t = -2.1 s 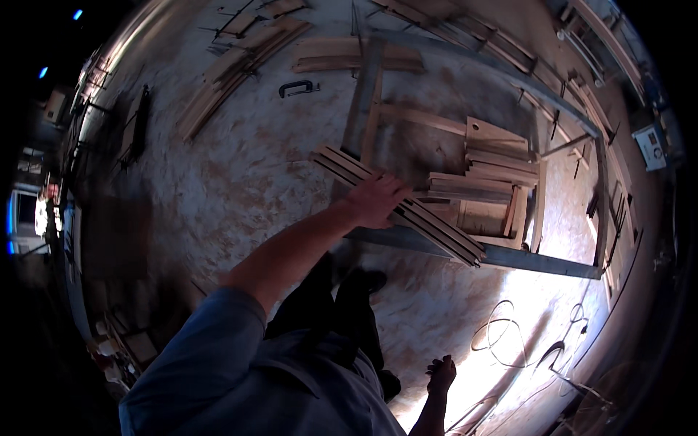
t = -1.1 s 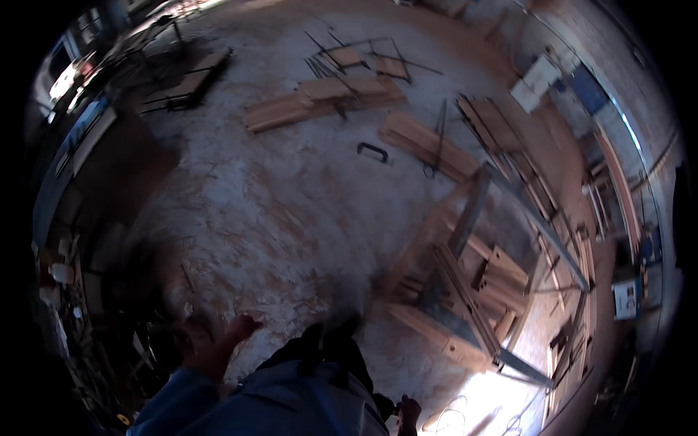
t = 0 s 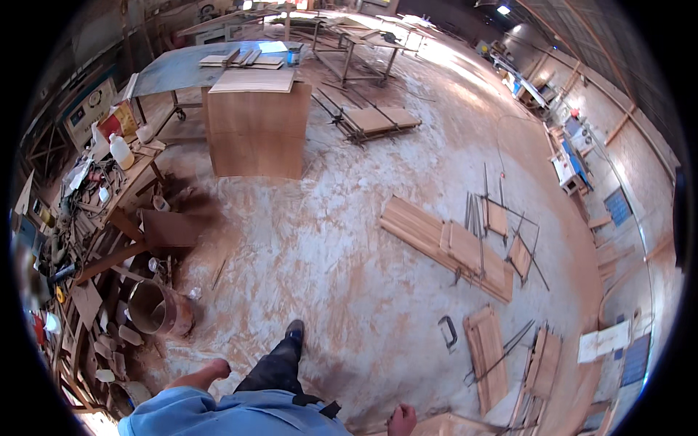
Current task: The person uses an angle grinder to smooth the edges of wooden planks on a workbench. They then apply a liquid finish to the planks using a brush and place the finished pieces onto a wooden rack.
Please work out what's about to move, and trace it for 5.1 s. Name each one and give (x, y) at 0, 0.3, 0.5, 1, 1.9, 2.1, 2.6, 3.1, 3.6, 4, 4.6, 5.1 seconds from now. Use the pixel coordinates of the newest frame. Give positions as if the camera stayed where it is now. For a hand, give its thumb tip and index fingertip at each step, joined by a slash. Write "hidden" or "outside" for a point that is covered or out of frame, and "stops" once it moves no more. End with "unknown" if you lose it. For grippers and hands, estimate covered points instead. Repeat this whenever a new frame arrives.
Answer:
wide wooden panel: (254, 81) (254, 81) (254, 81) (254, 81) (254, 81) (257, 83) (257, 75) (266, 54) (280, 47) (279, 46) (285, 39) (285, 40)
dark-handled brush: hidden hidden (298, 49) (298, 49) (298, 49) (298, 49) (298, 49) (298, 49) (293, 47) (297, 44) (296, 50) (304, 30)
left hand: (230, 372)/(227, 371) (275, 278)/(276, 278) (303, 243)/(304, 245) (270, 202)/(270, 208) (257, 109)/(258, 116) (257, 110)/(258, 114) (265, 101)/(262, 105) (276, 87)/(269, 93) (302, 78)/(293, 85) (303, 80)/(296, 83) (304, 71)/(293, 77) (302, 69)/(291, 78)
right hand: (395, 412)/(398, 408) (395, 401)/(393, 405) (396, 351)/(392, 356) (426, 217)/(425, 222) (422, 159)/(422, 162) (410, 146)/(411, 150) (358, 84)/(360, 86) (302, 52)/(301, 53) (291, 55)/(289, 56) (294, 50)/(294, 51) (291, 50)/(295, 54) (304, 34)/(303, 35)

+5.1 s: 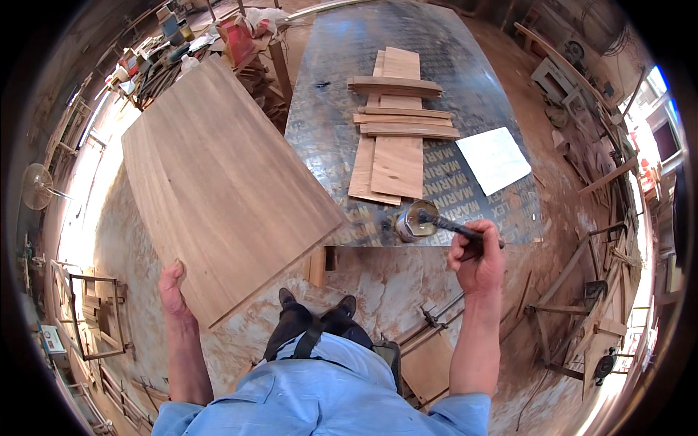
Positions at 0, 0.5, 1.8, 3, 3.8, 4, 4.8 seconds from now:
wide wooden panel: (224, 191) (230, 190) (225, 202) (189, 191) (172, 275) (180, 305) (175, 319)
dark-handled brush: (458, 228) (412, 243) (397, 263) (285, 310) (165, 320) (151, 318) (146, 312)
left hand: (176, 265)/(186, 245) (180, 267)/(190, 248) (188, 267)/(197, 249) (214, 231)/(214, 221) (203, 333)/(204, 320) (202, 350)/(204, 338) (194, 359)/(198, 348)
right hand: (484, 227)/(473, 225) (425, 251)/(420, 235) (413, 273)/(410, 256) (308, 313)/(308, 298) (205, 308)/(201, 292) (178, 304)/(178, 292) (174, 307)/(170, 295)

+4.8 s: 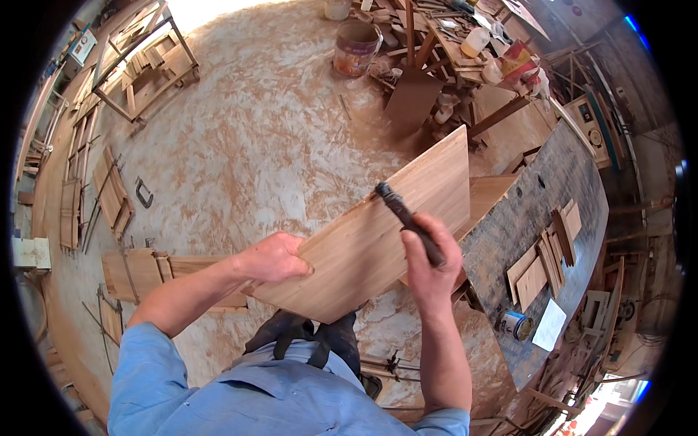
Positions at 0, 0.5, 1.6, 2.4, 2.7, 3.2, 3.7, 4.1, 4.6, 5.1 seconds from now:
wide wooden panel: (369, 234) (357, 228) (341, 238) (329, 215) (329, 218) (327, 215) (318, 191) (315, 195) (315, 196) (305, 219)
dark-handled brush: (409, 222) (444, 200) (464, 197) (462, 235) (460, 237) (469, 235) (436, 261) (430, 256) (419, 276) (419, 291)
left hand: (308, 273)/(315, 262) (286, 266)/(290, 252) (241, 274)/(247, 262) (219, 275)/(221, 258) (219, 275)/(224, 261) (227, 262)/(235, 243) (216, 237)/(233, 218) (214, 238)/(226, 222) (224, 238)/(233, 225) (242, 251)/(245, 242)
right hand: (403, 234)/(413, 220) (445, 207)/(444, 198) (480, 197)/(474, 193) (478, 236)/(467, 237) (468, 239)/(462, 235) (471, 240)/(471, 232) (445, 267)/(441, 255) (433, 262)/(431, 249) (423, 282)/(421, 270) (430, 298)/(428, 287)

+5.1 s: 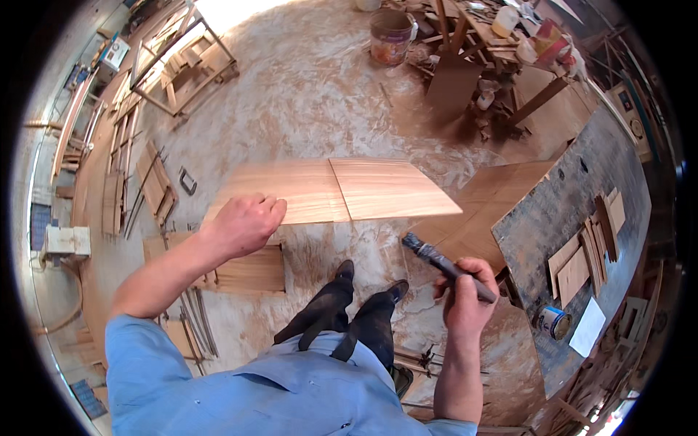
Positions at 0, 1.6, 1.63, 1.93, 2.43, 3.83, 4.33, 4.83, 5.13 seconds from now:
wide wooden panel: (333, 190) (321, 197) (323, 197) (324, 201) (329, 207) (337, 238) (339, 247) stops
dark-handled brush: (447, 267) (391, 245) (387, 247) (469, 259) (471, 281) (473, 216) (405, 192) stops
left hand: (268, 219)/(272, 211) (270, 230)/(269, 222) (269, 230)/(269, 222) (256, 231)/(263, 215) (247, 232)/(257, 216) (248, 250)/(256, 238) (266, 259)/(271, 249) stops
right hand: (459, 275)/(457, 262) (388, 247)/(389, 245) (383, 249)/(386, 247) (475, 260)/(470, 256) (478, 276)/(474, 275) (478, 211)/(471, 213) (417, 182)/(411, 188) (404, 193)/(402, 196) (398, 201)/(399, 193)

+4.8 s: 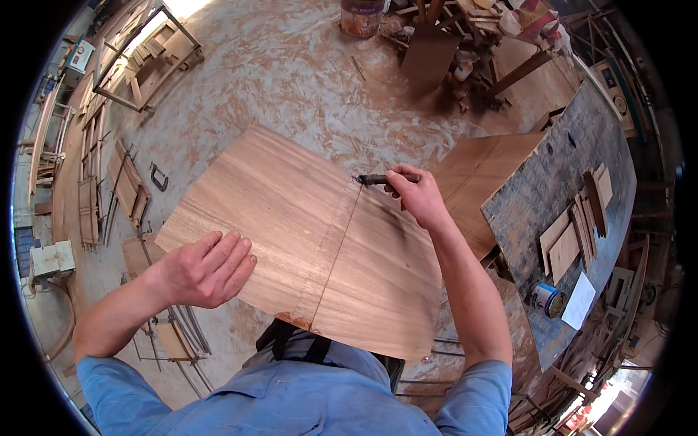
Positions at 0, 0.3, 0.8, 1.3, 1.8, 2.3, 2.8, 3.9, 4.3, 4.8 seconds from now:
wide wooden panel: (316, 245) (315, 242) (312, 240) (309, 235) (307, 231) (302, 227) (306, 236) (252, 227) (238, 251) (228, 211)
dark-handled brush: (387, 179) (386, 178) (379, 184) (349, 126) (330, 120) (289, 161) (248, 209) (554, 316) hidden hidden
left hand: (240, 269)/(245, 255) (242, 268)/(247, 255) (245, 269)/(249, 254) (274, 278)/(279, 257) (286, 285)/(284, 265) (282, 266)/(281, 248) (286, 263)/(283, 247) (212, 256)/(209, 250) (221, 285)/(218, 285) (216, 246)/(217, 244)
right hand: (387, 174)/(384, 177) (380, 184)/(380, 174) (375, 195)/(373, 184) (362, 114)/(356, 122) (334, 111)/(332, 119) (298, 152)/(292, 153) (251, 218)/(249, 206) (564, 318)/(557, 320) (573, 312)/(566, 314) (556, 182)/(551, 187)

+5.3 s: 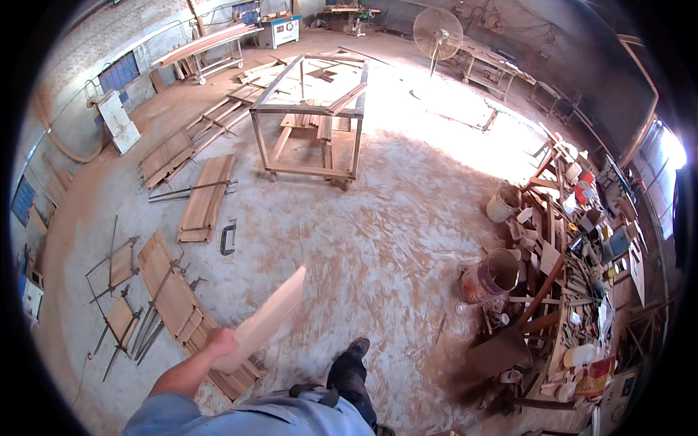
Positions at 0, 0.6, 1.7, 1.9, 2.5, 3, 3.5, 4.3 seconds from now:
wide wooden panel: (262, 322) (296, 148) (349, 73) stops
left hand: (235, 343)/(232, 340) (265, 176)/(258, 176) (332, 72)/(326, 73) (332, 72)/(326, 73) (331, 73)/(326, 74) (331, 72)/(326, 73) (331, 74)/(327, 75) (337, 74)/(330, 75)
right hand: (454, 429)/outside (486, 294)/(481, 299) (462, 183)/(460, 187) (461, 177)/(460, 180) (455, 177)/(454, 179) (455, 178)/(454, 179) (452, 178)/(451, 180) (414, 142)/(412, 146)

